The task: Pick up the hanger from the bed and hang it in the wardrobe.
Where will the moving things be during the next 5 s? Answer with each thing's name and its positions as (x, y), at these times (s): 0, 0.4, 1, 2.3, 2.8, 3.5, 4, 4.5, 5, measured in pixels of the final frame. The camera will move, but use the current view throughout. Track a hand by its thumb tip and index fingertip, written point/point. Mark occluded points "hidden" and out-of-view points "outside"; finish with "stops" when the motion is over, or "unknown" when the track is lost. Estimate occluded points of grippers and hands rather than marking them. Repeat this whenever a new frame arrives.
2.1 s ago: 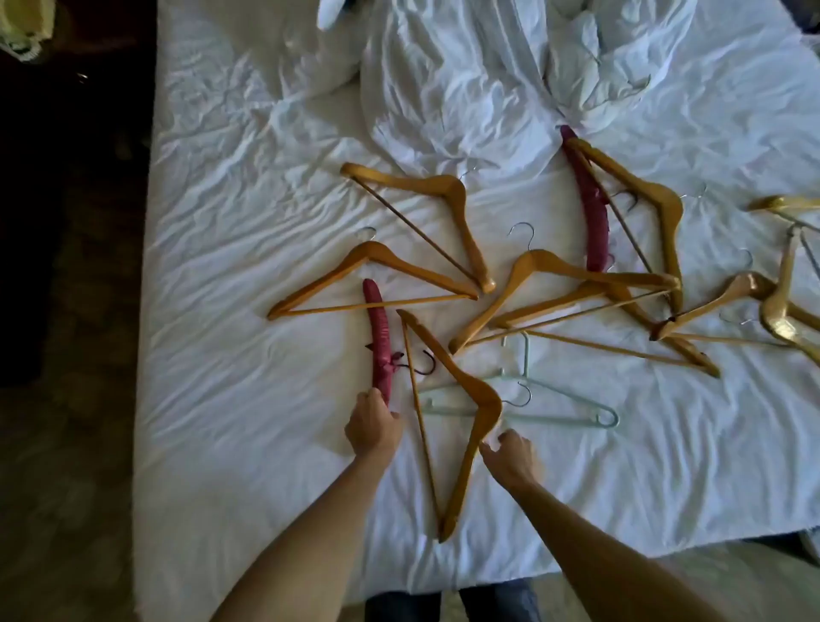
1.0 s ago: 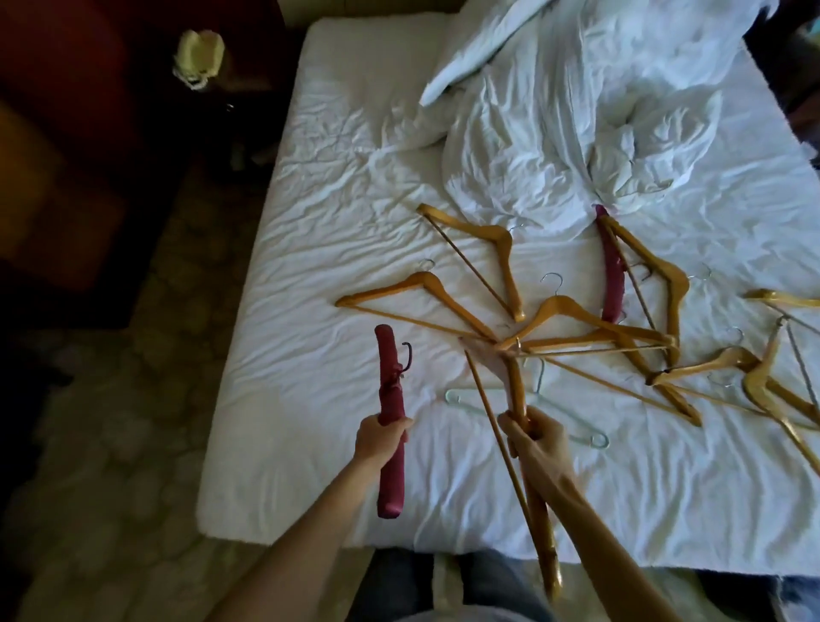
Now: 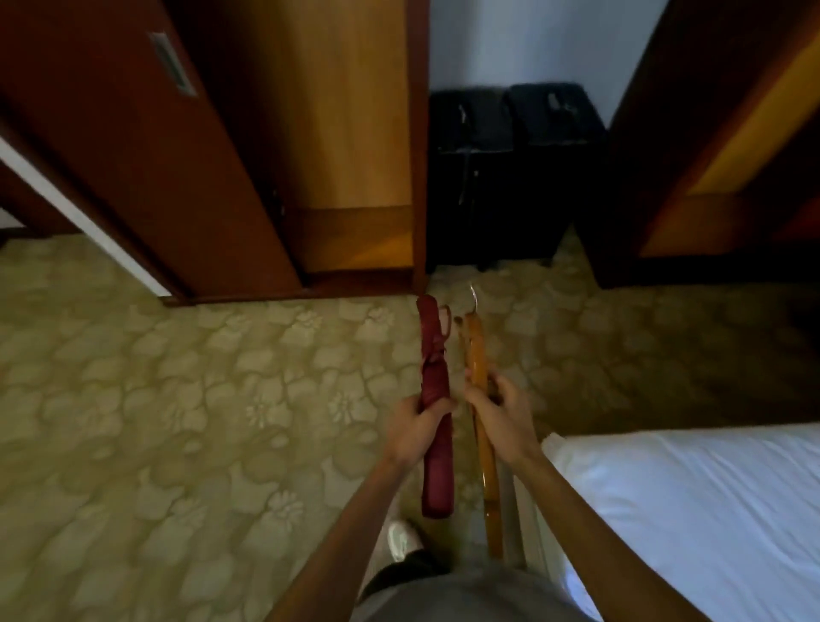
red padded hanger: (436, 389) (360, 271) (331, 59) outside outside hidden hidden hidden hidden
wooden hanger: (480, 391) (396, 279) (365, 74) outside outside outside hidden hidden hidden
left hand: (457, 403)/(454, 414) (375, 279)/(378, 288) (343, 59)/(346, 70) outside outside (377, 64)/(373, 71) (364, 192)/(357, 191) (339, 265)/(334, 265) (386, 332)/(381, 330)
right hand: (462, 383)/(461, 375) (377, 265)/(380, 260) (347, 54)/(346, 52) outside outside (381, 22)/(382, 28) (375, 190)/(363, 195) (256, 291)/(257, 291) (305, 391)/(309, 389)

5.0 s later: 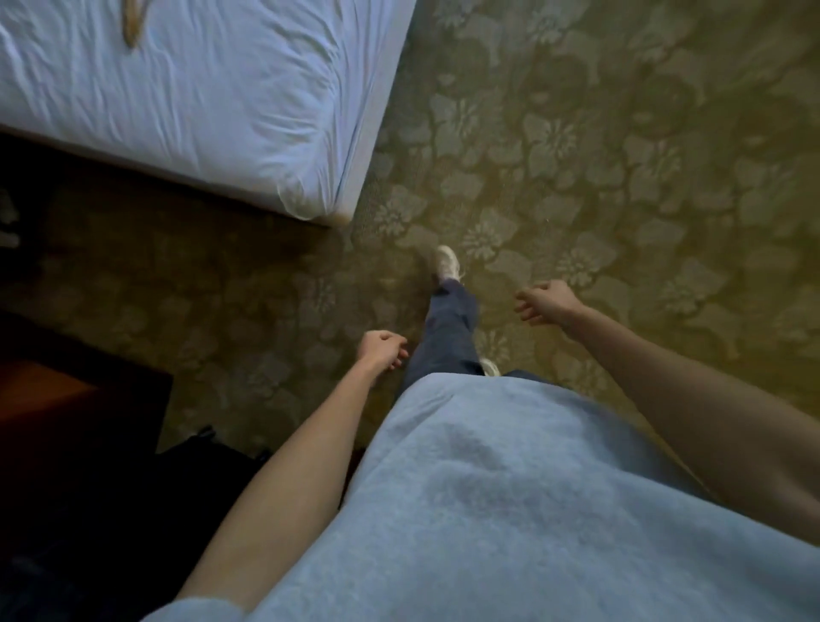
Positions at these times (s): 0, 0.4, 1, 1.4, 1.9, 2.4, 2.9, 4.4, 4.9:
left hand: (401, 340)/(407, 346) (374, 229)/(376, 226) outside outside outside outside outside outside outside
right hand: (523, 294)/(518, 300) (501, 99)/(499, 113) outside outside outside outside outside outside outside

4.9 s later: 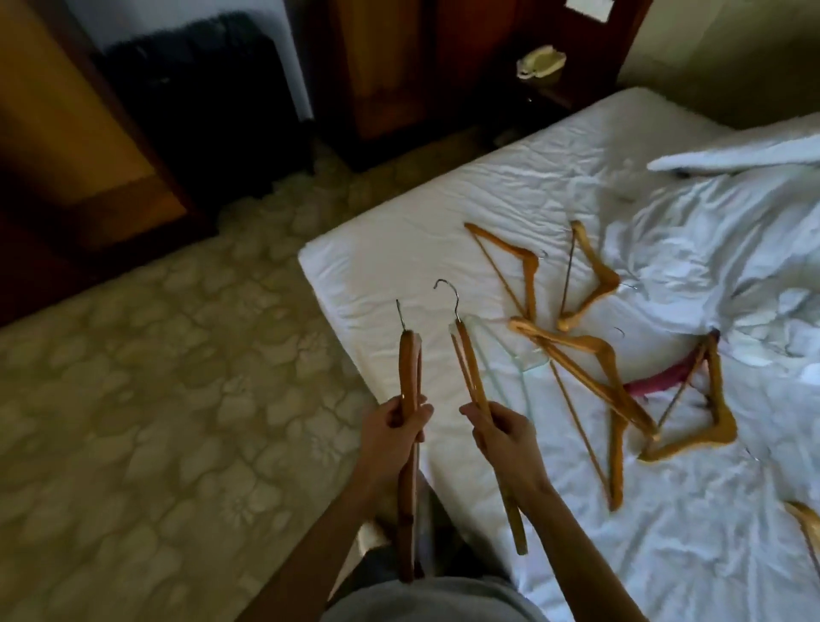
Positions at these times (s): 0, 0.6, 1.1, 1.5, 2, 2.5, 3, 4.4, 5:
darker wooden hanger: (409, 410) (158, 326) (23, 215) outside outside outside outside outside hidden
light wooden hanger: (479, 398) (203, 289) (45, 175) outside outside outside outside outside hidden
left hand: (428, 406)/(428, 409) (149, 305)/(148, 318) (4, 186)/(10, 194) outside outside outside outside outside outside
right hand: (467, 407)/(462, 426) (178, 286)/(188, 311) (17, 170)/(26, 190) outside outside outside outside outside outside

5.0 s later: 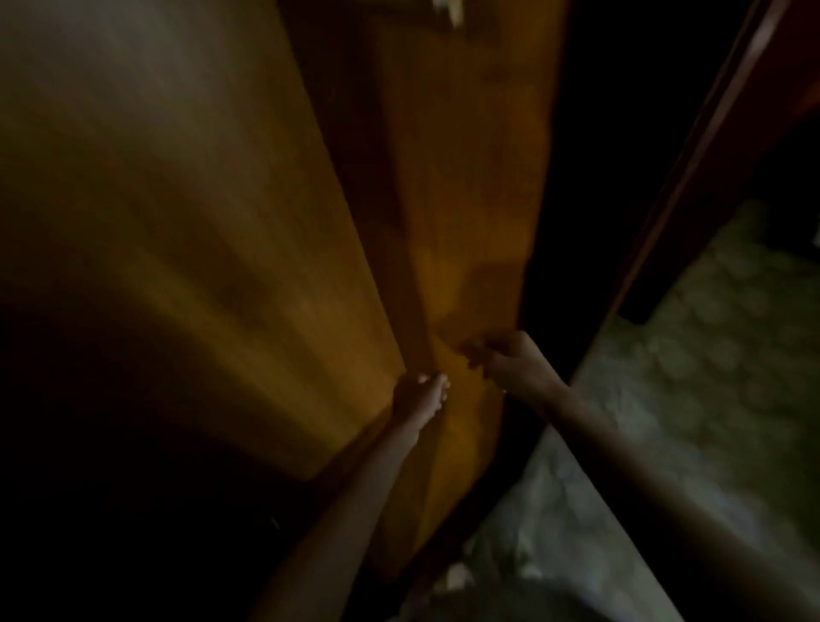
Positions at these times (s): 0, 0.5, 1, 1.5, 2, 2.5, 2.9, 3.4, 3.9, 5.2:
left hand: (441, 382)/(447, 396) (492, 564)/(491, 576) outside outside outside unknown
right hand: (472, 348)/(463, 359) (570, 586)/(561, 591) outside outside outside unknown

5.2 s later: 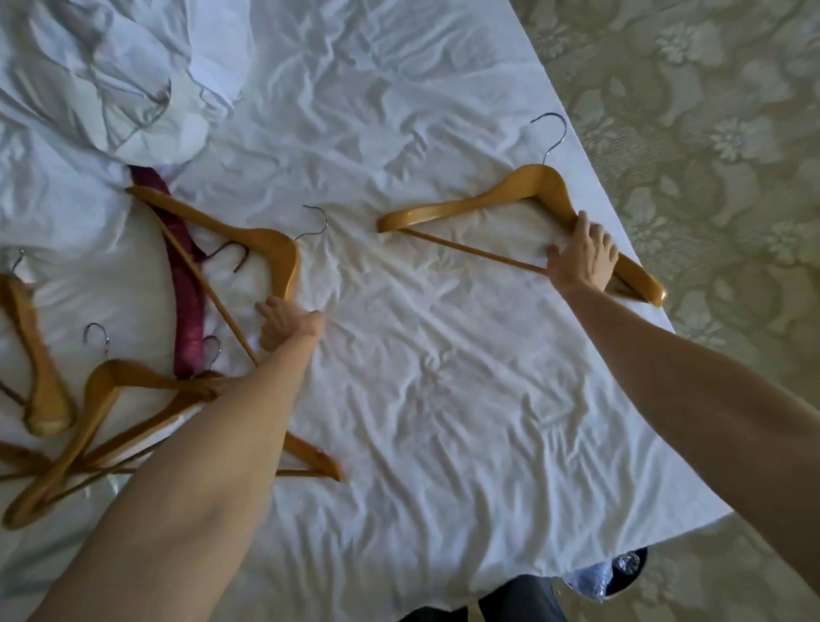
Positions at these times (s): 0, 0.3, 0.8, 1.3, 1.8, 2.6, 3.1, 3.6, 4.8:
wooden hanger: (272, 254) (302, 261) (292, 512) outside hidden hidden hidden hidden hidden
wide-shouldered wooden hanger: (536, 195) (548, 238) (572, 558) hidden hidden hidden hidden hidden hidden
left hand: (311, 317)/(273, 308) (328, 302)/(315, 314) (319, 513)/(334, 568) outside unknown
right hand: (557, 247)/(586, 216) (557, 288)/(562, 298) (509, 532)/(526, 564) unknown

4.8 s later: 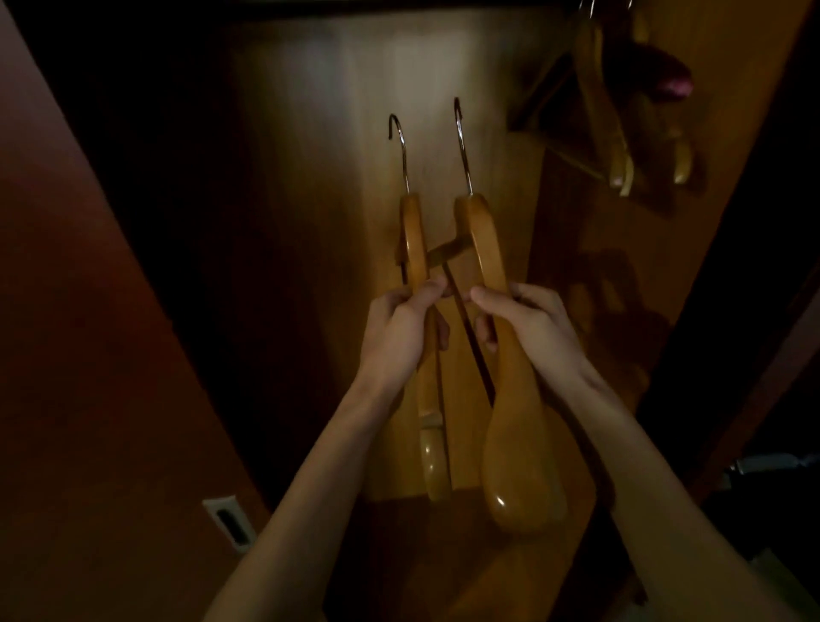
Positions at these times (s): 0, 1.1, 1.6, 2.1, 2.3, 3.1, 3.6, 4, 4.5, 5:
wooden hanger: (420, 301) (513, 91) (548, 112) (541, 126) (541, 126) hidden hidden hidden hidden hidden
wide-shouldered wooden hanger: (506, 321) (553, 123) (564, 131) (577, 139) (577, 139) hidden hidden hidden hidden hidden
left hand: (437, 276)/(460, 301) (523, 43)/(532, 76) (563, 68)/(576, 95) (519, 131)/(531, 150) (512, 235)/(519, 250) outside outside outside unknown
right hand: (476, 288)/(467, 315) (532, 54)/(520, 74) unknown

